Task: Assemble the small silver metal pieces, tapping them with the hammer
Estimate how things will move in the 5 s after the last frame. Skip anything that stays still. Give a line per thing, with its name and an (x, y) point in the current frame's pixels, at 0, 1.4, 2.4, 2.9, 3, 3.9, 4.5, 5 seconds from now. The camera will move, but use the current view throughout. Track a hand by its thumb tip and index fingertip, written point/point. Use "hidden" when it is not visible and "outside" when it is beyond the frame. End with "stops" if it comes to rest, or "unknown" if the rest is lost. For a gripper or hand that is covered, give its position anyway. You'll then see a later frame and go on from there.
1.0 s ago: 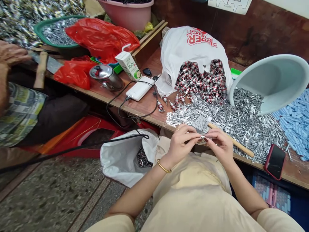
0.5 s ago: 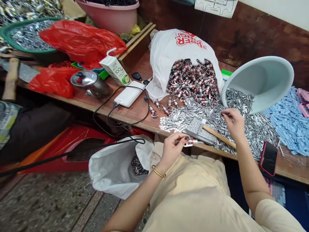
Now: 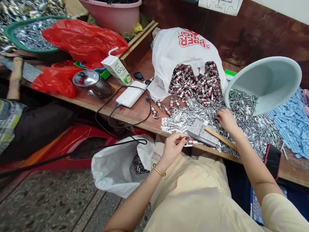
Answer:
wooden-handled hammer: (222, 139) (222, 139) (222, 139) (222, 139) (223, 142) (205, 143) (205, 144) (206, 145)
red-banded silver hook fitting: (192, 142) (186, 137) stops
left hand: (189, 138)/(189, 139) (183, 134)/(183, 134) (182, 133)/(183, 134) (182, 133)/(183, 134) (182, 132)/(183, 134) (182, 132)/(183, 133) (183, 132)/(183, 134) (181, 133)/(183, 136)
right hand: (217, 117)/(215, 119) (188, 132)/(187, 134) (188, 131)/(187, 134) (202, 132)/(201, 128) (212, 135)/(213, 131) (209, 143)/(199, 133) stops

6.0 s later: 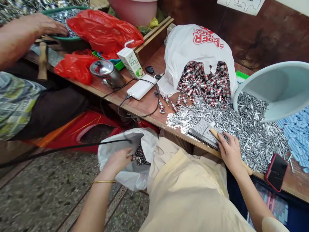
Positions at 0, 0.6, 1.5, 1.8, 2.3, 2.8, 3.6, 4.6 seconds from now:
red-banded silver hook fitting: (173, 106) (174, 107) (191, 127) (190, 131) (186, 134) (191, 138) (190, 137) (195, 139)
left hand: (139, 151)/(137, 152) (174, 109)/(176, 106) (193, 127)/(192, 122) (191, 130)/(191, 126) (187, 132)/(187, 128) (188, 136)/(187, 138) (188, 136)/(188, 138) (190, 139)/(194, 139)
right hand: (221, 143)/(217, 132) (232, 137)/(228, 133) (227, 118)/(226, 117) (225, 118)/(226, 117) (225, 120)/(227, 122) (205, 135)/(206, 137) (196, 136)/(192, 138) (196, 140)/(197, 136)

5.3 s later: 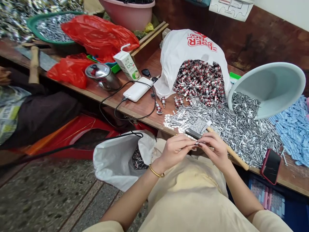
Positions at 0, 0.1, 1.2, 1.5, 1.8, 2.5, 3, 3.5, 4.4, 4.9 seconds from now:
red-banded silver hook fitting: (197, 144) (198, 144) (188, 136) (181, 132) (183, 132) (181, 131) (186, 133) stops
left hand: (194, 145)/(200, 145) (193, 145)/(201, 145) (188, 132)/(187, 133) (181, 129)/(179, 129) (182, 127)/(180, 128) (183, 127)/(180, 128) (183, 129)/(184, 131) (186, 128)/(184, 132) (185, 129)/(183, 132) (183, 128)/(181, 132)
right hand: (201, 145)/(197, 143) (202, 144)/(198, 142) (225, 116)/(221, 117) (230, 117)/(226, 116) (223, 114)/(223, 115) (203, 125)/(203, 123) (193, 128)/(187, 131) (191, 128)/(182, 129) (190, 127)/(187, 129) (188, 129)/(187, 130)

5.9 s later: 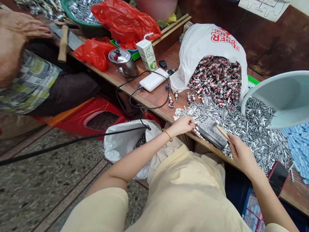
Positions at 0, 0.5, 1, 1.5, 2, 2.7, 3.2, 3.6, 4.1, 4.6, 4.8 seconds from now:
wooden-handled hammer: (232, 142) (222, 142) (224, 142) (227, 141) (233, 145) stops
red-banded silver hook fitting: (196, 131) (196, 133) (196, 131) (194, 129) (201, 123) (204, 129) (199, 130) (199, 130) (204, 132) (209, 137) (209, 141)
left hand: (192, 126)/(193, 128) (192, 126)/(194, 129) (191, 127)/(193, 129) (191, 125)/(194, 123) (199, 127)/(200, 124) (199, 126)/(198, 127) (197, 130)/(196, 130) (197, 130)/(197, 130) (199, 131)/(203, 130) (203, 138)/(208, 137) (204, 144)/(211, 144)
right hand: (228, 143)/(224, 136) (218, 144)/(211, 132) (218, 142)/(211, 130) (219, 138)/(214, 129) (244, 125)/(238, 122) (220, 127)/(217, 126) (203, 129)/(197, 131) (203, 130)/(198, 131) (203, 133)/(201, 130) (211, 141)/(209, 134) (212, 145)/(208, 139)

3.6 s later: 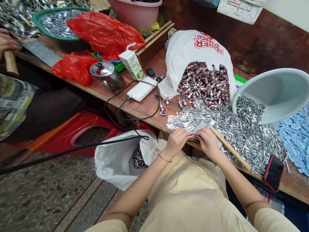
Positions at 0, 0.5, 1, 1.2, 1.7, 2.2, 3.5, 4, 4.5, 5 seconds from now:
red-banded silver hook fitting: (194, 136) (199, 137) (204, 142) (203, 147) (204, 148) (198, 141) (190, 136) stops
left hand: (192, 136)/(192, 136) (194, 137)/(198, 136) (198, 145)/(202, 143) (199, 151)/(206, 150) (201, 148)/(204, 148) (195, 138)/(194, 139) (187, 133)/(186, 134) stops
right hand: (198, 135)/(193, 137) (198, 139)/(196, 136) (206, 146)/(204, 139) (208, 151)/(203, 146) (208, 150)/(204, 147) (234, 122)/(231, 124) (215, 136)/(215, 132) (211, 136)/(211, 135) (206, 134)/(206, 133) (196, 135)/(193, 138)

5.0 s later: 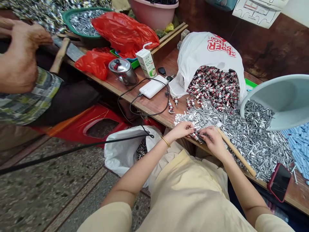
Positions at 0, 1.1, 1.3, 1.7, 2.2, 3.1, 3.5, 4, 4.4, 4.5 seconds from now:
red-banded silver hook fitting: (196, 136) (211, 144) (211, 145) (210, 148) (202, 148) (196, 136) (196, 136) (195, 135) (196, 133) (196, 133)
left hand: (196, 132)/(193, 132) (209, 146)/(211, 147) (208, 145)/(211, 148) (208, 149)/(212, 151) (200, 141)/(198, 145) (196, 130)/(194, 131) (198, 130)/(196, 131) (197, 131)/(193, 132) (199, 129)/(194, 130) (200, 129)/(194, 130)
right hand: (203, 135)/(199, 137) (215, 149)/(213, 142) (215, 150)/(214, 143) (214, 152)/(212, 148) (218, 137)/(216, 138) (202, 132)/(202, 132) (203, 129)/(199, 129) (201, 123)/(199, 125) (241, 121)/(240, 125) (238, 122)/(240, 126)

